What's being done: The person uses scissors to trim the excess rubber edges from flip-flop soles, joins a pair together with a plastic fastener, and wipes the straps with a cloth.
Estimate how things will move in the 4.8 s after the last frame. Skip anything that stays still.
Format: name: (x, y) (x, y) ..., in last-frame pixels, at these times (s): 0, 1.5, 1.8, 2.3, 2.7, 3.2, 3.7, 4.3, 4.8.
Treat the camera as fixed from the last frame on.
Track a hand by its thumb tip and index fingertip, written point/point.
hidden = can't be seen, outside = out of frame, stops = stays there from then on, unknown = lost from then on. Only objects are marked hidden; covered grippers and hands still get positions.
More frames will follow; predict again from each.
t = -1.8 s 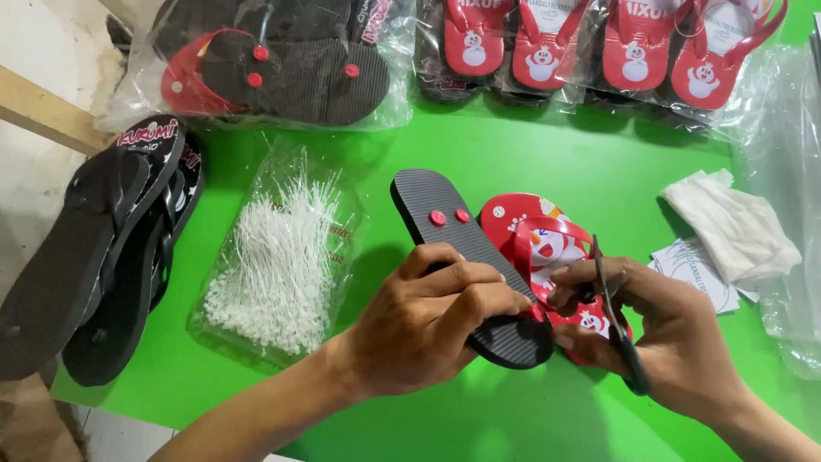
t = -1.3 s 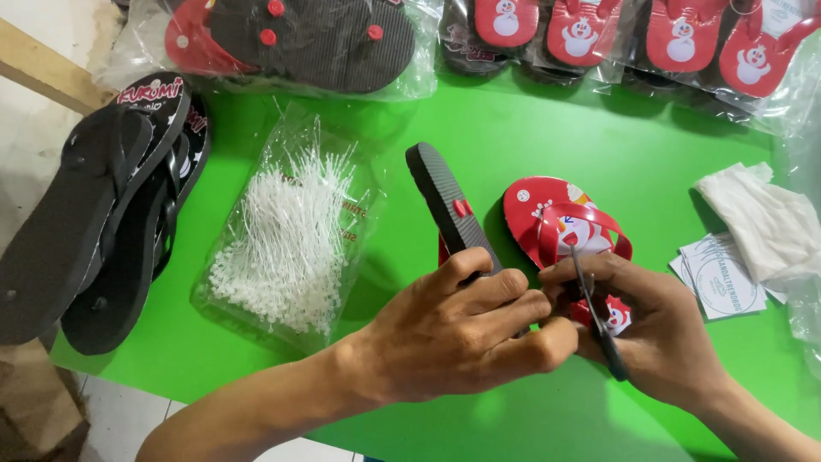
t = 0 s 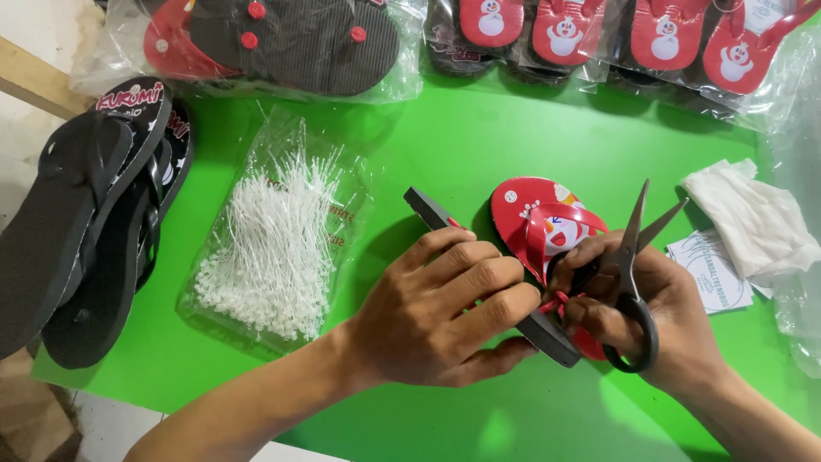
red snowman flip-flop: (498, 280) (514, 298) (506, 291) (504, 305) (505, 310) (470, 257) (430, 242) (422, 240) (449, 218)
black-handled scissors: (630, 282) (634, 341) (627, 343) (615, 336) (620, 345) (618, 339) (612, 342) (605, 326) (694, 324)
left hand: (548, 338)/(532, 299) (520, 323)/(520, 251) (481, 296)/(489, 258) (477, 304)/(489, 275) (473, 335)/(489, 304) (467, 322)/(484, 305) (522, 331)/(504, 358) (527, 344)/(508, 356) (535, 363)/(509, 361)
right hand: (572, 312)/(574, 271) (567, 341)/(589, 295) (562, 351)/(591, 291) (575, 352)/(600, 299) (599, 348)/(627, 298) (609, 333)/(635, 294) (603, 337)/(623, 310) (568, 340)/(613, 296) (627, 359)/(654, 270)

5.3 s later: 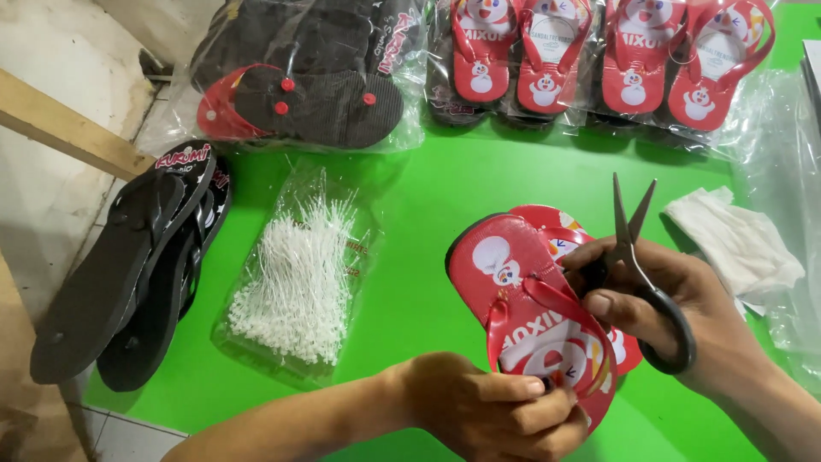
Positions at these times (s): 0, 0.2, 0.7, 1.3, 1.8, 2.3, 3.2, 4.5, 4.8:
red snowman flip-flop: (532, 321) (548, 322) (594, 305) (604, 282) (525, 266) (482, 254) (448, 267) (455, 263) (453, 226)
black-handled scissors: (635, 272) (638, 262) (690, 260) (733, 251) (657, 282) (643, 289) (591, 344) (585, 345) (637, 292)
left hand: (552, 440)/(575, 420) (544, 438)/(585, 430) (546, 442)/(594, 427) (473, 348)/(511, 309) (512, 344)/(524, 305) (529, 405)/(524, 324) (513, 348)/(518, 346) (513, 346)/(529, 326) (491, 308)/(499, 294)
right hand: (589, 301)/(569, 271) (589, 291)/(579, 260) (639, 301)/(635, 269) (665, 274)/(661, 232) (590, 293)/(600, 270) (578, 312)/(593, 273) (548, 375)/(584, 321) (543, 373)/(586, 332) (604, 321)/(619, 265)

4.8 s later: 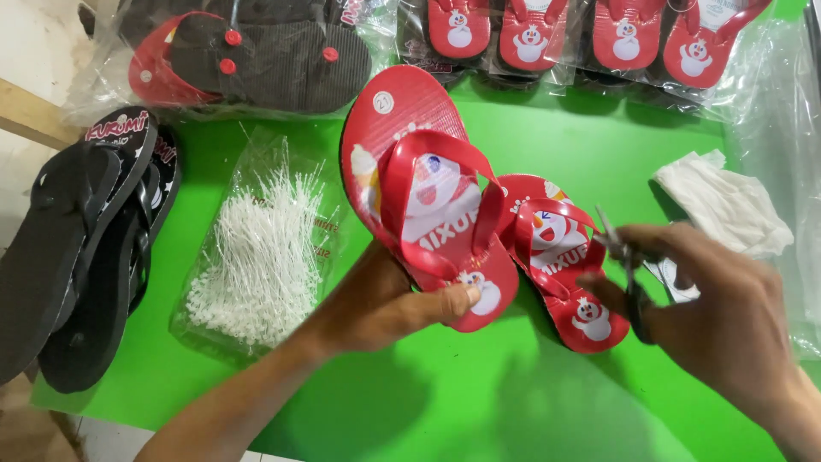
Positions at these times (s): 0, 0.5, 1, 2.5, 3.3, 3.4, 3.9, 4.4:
red snowman flip-flop: (561, 259) (582, 261) (609, 255) (558, 230) (561, 237) (567, 228) (480, 215) (454, 210)
black-handled scissors: (629, 267) (636, 216) (668, 221) (702, 210) (722, 209) (732, 202) (612, 283) (595, 298)
left hand: (475, 294)/(483, 276) (444, 242)/(411, 262) (459, 227)/(410, 227) (475, 267)/(474, 251) (415, 248)/(468, 291) (446, 272)/(479, 275) (483, 270)/(412, 162) (459, 252)/(416, 178)
right hand: (594, 298)/(611, 238) (610, 225)/(616, 199) (637, 223)/(644, 194) (675, 210)/(638, 210) (662, 230)/(655, 197) (667, 224)/(661, 185) (560, 302)/(553, 266) (555, 332)/(584, 276)

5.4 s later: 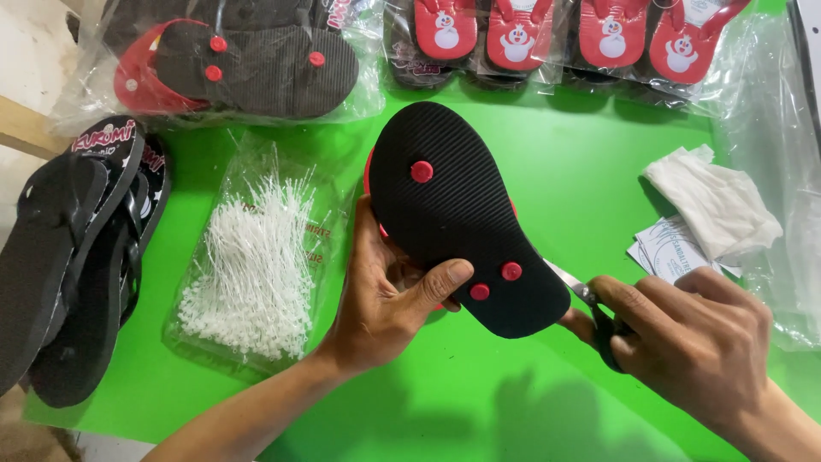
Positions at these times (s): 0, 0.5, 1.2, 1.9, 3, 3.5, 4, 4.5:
red snowman flip-flop: (462, 221) (467, 223) (504, 256) (524, 277) (537, 249) (529, 320) (527, 327) (493, 341)
black-handled scissors: (593, 302) (592, 301) (614, 287) (610, 264) (642, 247) (626, 336) (634, 353) (606, 357)
left hand: (464, 266)/(414, 179) (471, 270)/(422, 177) (499, 314)/(460, 251) (507, 317)/(472, 277) (543, 430)/(561, 391) (504, 339)/(506, 296) (500, 336)/(517, 295) (507, 343)/(501, 317)
right hand: (569, 317)/(594, 296) (564, 318)/(592, 291) (578, 297)/(602, 264) (602, 252)/(615, 262) (561, 281)/(590, 271) (553, 364)/(564, 293) (589, 392)/(602, 321) (585, 401)/(590, 340)

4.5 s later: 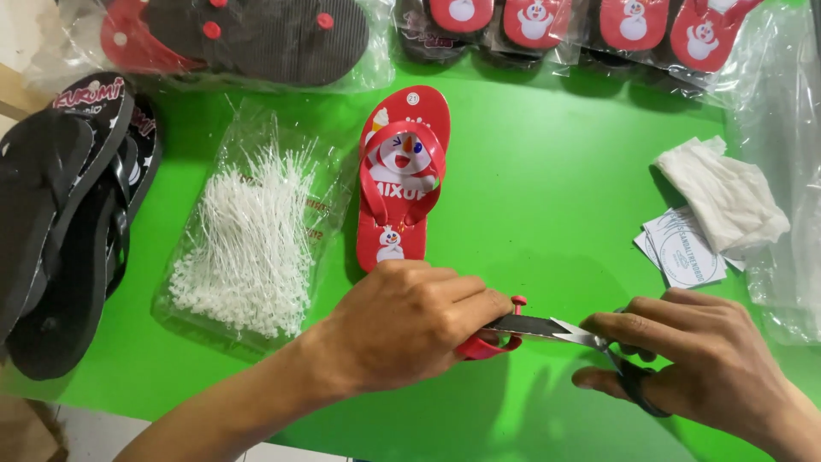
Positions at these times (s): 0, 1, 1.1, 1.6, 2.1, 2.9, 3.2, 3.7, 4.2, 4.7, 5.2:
red snowman flip-flop: (494, 327) (482, 336) (484, 337) (481, 336) (480, 338) (480, 340) (483, 340) (515, 309) (523, 284) stops
black-handled scissors: (603, 346) (604, 352) (601, 353) (602, 352) (597, 349) (580, 349) (584, 349) (627, 345) (633, 323) (636, 321) (626, 322)
left hand: (508, 329)/(503, 303) (499, 321)/(461, 329) (499, 323)/(461, 327) (481, 319)/(458, 326) (483, 326)/(460, 325) (477, 325)/(461, 325) (479, 322)/(466, 325) (486, 316)/(485, 265) (484, 283)/(495, 256) stops
right hand: (580, 390)/(588, 330) (592, 384)/(604, 343) (584, 394)/(599, 339) (587, 388)/(604, 344) (587, 391)/(607, 348) (572, 385)/(591, 345) (573, 389)/(597, 347) (600, 363)/(606, 325) (608, 373)/(623, 308) (615, 354)/(632, 317) (608, 362)/(624, 318)

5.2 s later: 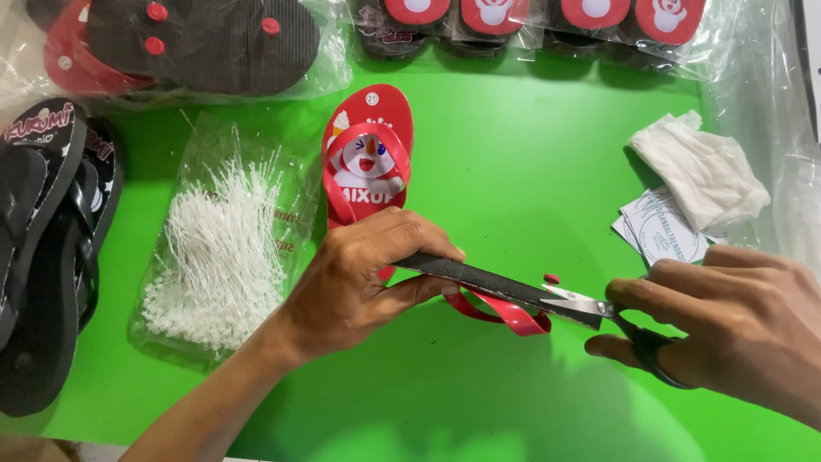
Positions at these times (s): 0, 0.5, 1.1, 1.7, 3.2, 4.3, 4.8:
red snowman flip-flop: (498, 287) (500, 289) (500, 292) (500, 294) (512, 305) stops
black-handled scissors: (611, 312) (611, 316) (606, 316) (602, 316) (592, 328) (567, 305) (567, 300)
right hand: (594, 354)/(609, 307) (601, 350)/(617, 311) (594, 357)/(611, 316) (584, 352)/(607, 316) (619, 374)/(591, 312) (612, 331)/(554, 273) (606, 321)/(557, 268)

